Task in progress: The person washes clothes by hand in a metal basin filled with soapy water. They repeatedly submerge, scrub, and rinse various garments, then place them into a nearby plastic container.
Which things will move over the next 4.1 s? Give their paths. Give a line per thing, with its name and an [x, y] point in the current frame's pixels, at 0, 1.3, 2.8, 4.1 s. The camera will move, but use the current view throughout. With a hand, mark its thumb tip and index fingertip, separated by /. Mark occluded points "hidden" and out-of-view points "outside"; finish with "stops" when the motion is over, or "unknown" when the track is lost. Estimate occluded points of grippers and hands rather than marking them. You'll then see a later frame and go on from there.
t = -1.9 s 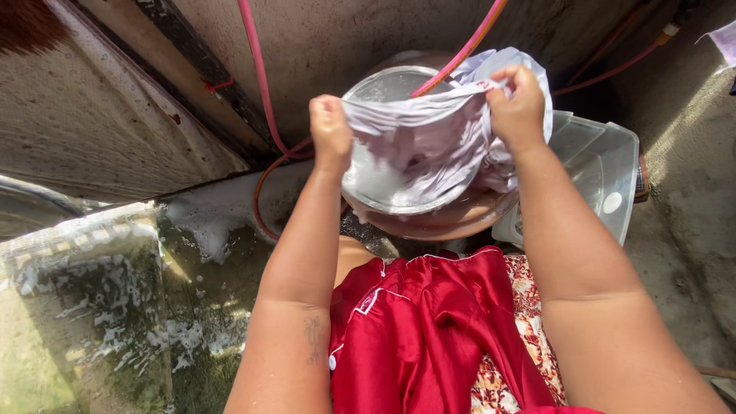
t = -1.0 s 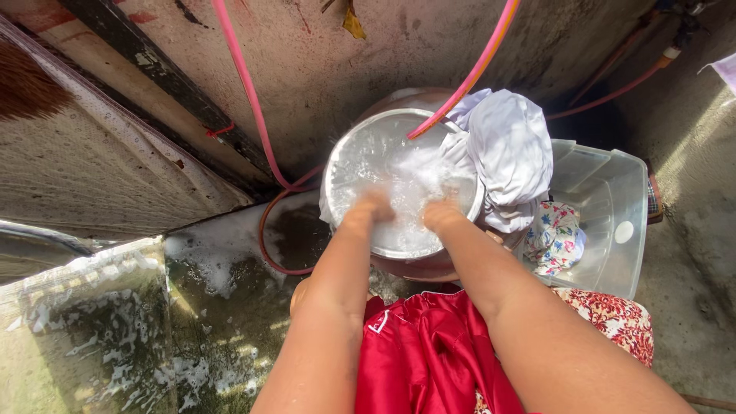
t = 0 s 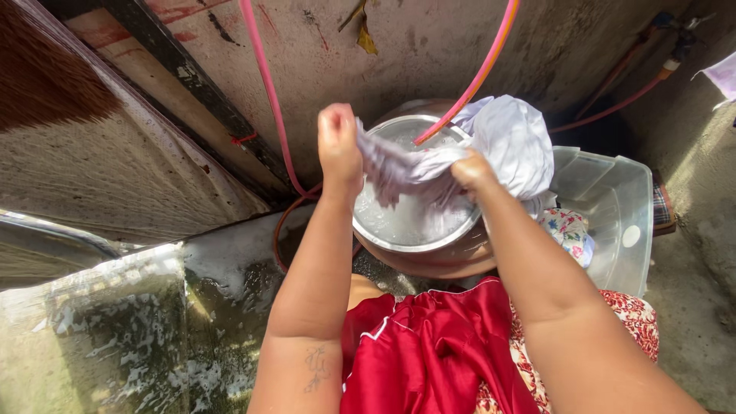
white garment with red mark: [416, 170] [418, 150] [412, 213] [562, 250]
white shirt: [512, 144] [512, 144] [512, 144] [505, 130]
left hand: [352, 111]/[355, 110] [376, 174]/[409, 159] [484, 252]/[482, 245] [461, 121]/[468, 115]
right hand: [443, 168]/[447, 149] [424, 139]/[430, 121] [412, 201]/[411, 188] [541, 221]/[563, 193]

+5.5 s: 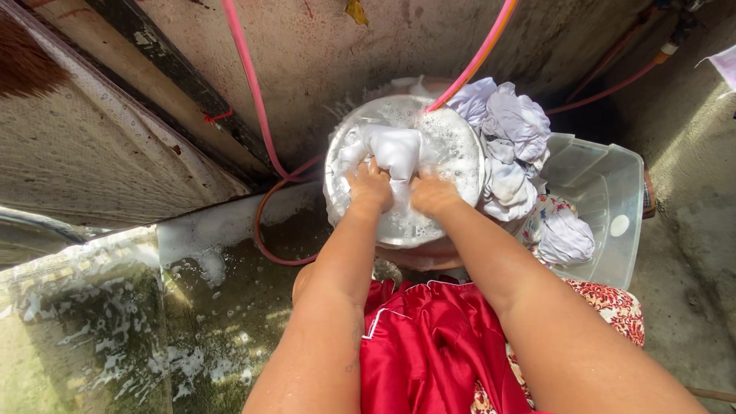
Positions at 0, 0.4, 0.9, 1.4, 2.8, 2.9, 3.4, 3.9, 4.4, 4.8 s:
white shirt: [393, 155] [389, 150] [415, 110] [417, 101] [384, 131] [388, 113] [414, 147] [419, 159] [384, 128] [355, 119]
left hand: [383, 196]/[382, 170] [382, 192]/[381, 172] [366, 166]/[361, 139] [320, 109]/[314, 101] [278, 91]/[287, 90] [231, 58]/[243, 53] [357, 110]/[356, 114] [390, 186]/[388, 179] [307, 19]/[313, 13] outside
right hand: [410, 193]/[415, 188] [416, 192]/[419, 192] [471, 36]/[455, 26] outside [476, 86]/[455, 83] [504, 44]/[489, 36] [434, 154]/[441, 141] [418, 204]/[416, 200] [423, 192]/[444, 122] [410, 139]/[401, 139]

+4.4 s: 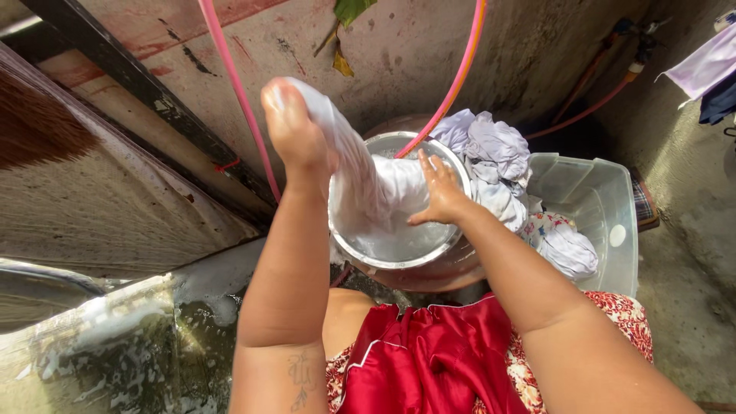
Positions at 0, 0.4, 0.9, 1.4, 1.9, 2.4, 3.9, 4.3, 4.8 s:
white shirt: [359, 167] [339, 159] [392, 137] [416, 161] [407, 144] [411, 151] [579, 209] stops
small whitish garment: [500, 204] [500, 204] [500, 204] [500, 204] [500, 204] [500, 204] [500, 204] [484, 173] [486, 155]
left hand: [288, 86]/[293, 81] [237, 76]/[245, 66] [365, 160]/[361, 151] [391, 189]/[391, 187] [371, 139]/[370, 128] [430, 192]/[428, 182] [403, 247]/[385, 232] stops
right hand: [411, 221]/[422, 156] [393, 174]/[385, 175] [466, 122]/[415, 115] [449, 139]/[426, 134] [442, 119]/[414, 119] [403, 144]/[395, 148] [478, 213]/[467, 155] [489, 195]/[484, 168] [514, 165]/[514, 137]

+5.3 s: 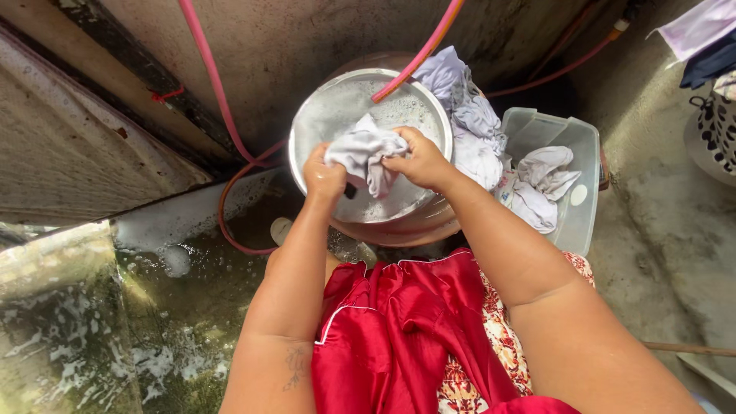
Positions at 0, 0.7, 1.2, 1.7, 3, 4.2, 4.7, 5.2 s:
small whitish garment: [366, 153] [394, 146] [392, 147] [395, 150] [332, 169] [307, 142] stops
white and grey socks: [477, 118] [477, 118] [477, 118] [477, 118] [398, 115] [394, 133] [399, 159] [369, 152]
left hand: [349, 156]/[342, 140] [364, 178]/[363, 167] [354, 191]/[346, 182] [352, 190]/[345, 176] [326, 186]/[323, 171] [396, 139]/[392, 120] [369, 180]/[368, 164] [345, 128]/[340, 127]
right hand: [390, 159]/[386, 135] [401, 189]/[398, 162] [510, 121]/[509, 118] [501, 155]/[496, 156] [401, 136]/[401, 111] [397, 143]/[394, 124] [423, 163]/[424, 140] [387, 181]/[392, 174]

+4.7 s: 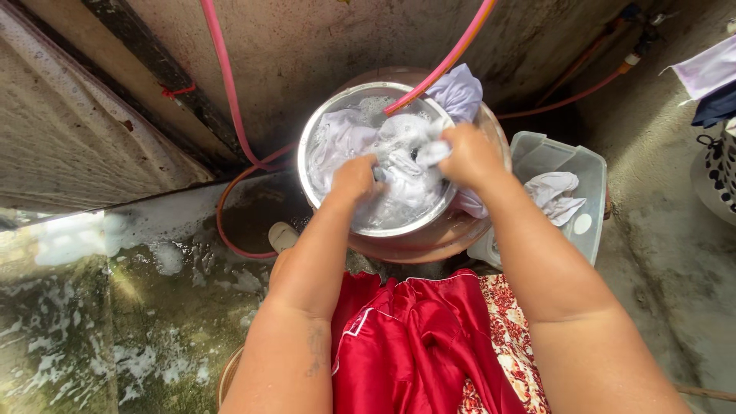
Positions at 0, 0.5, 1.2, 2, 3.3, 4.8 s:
white and grey socks: [408, 161] [379, 152] [382, 169] [415, 119] [406, 129] [427, 177]
left hand: [377, 181]/[377, 164] [359, 126]/[354, 125] [357, 155]/[351, 149] [409, 117]/[410, 100] [405, 137]/[385, 115] [476, 252]/[452, 234]
right hand: [435, 166]/[437, 143] [394, 183]/[399, 176] [407, 189]/[400, 169] [415, 128]/[419, 98] [446, 115]/[424, 112] [395, 177]/[388, 178]

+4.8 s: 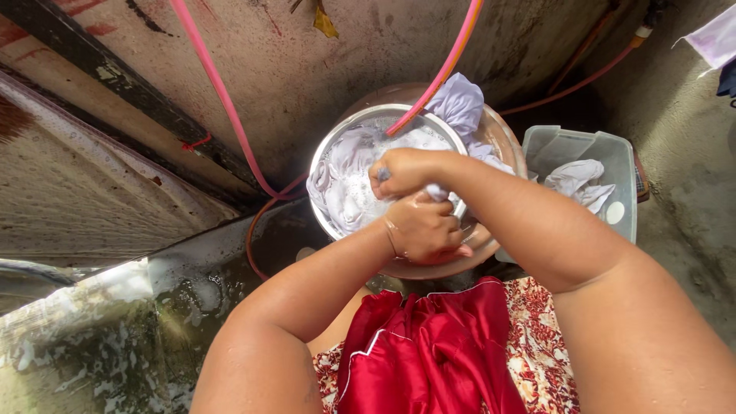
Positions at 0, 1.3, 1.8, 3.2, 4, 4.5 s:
white and grey socks: [414, 186] [385, 178] [389, 155] [406, 144] [405, 150] [389, 184]
left hand: [469, 254]/[443, 239] [367, 164]/[369, 155] [380, 148]/[372, 127] [398, 174]/[390, 146] [435, 163]/[429, 155] [434, 237]/[425, 225]
right hand: [385, 190]/[379, 192] [409, 171]/[404, 158] [390, 164]/[393, 142] [407, 137]/[407, 123] [375, 112]/[364, 131] [381, 176]/[386, 177]

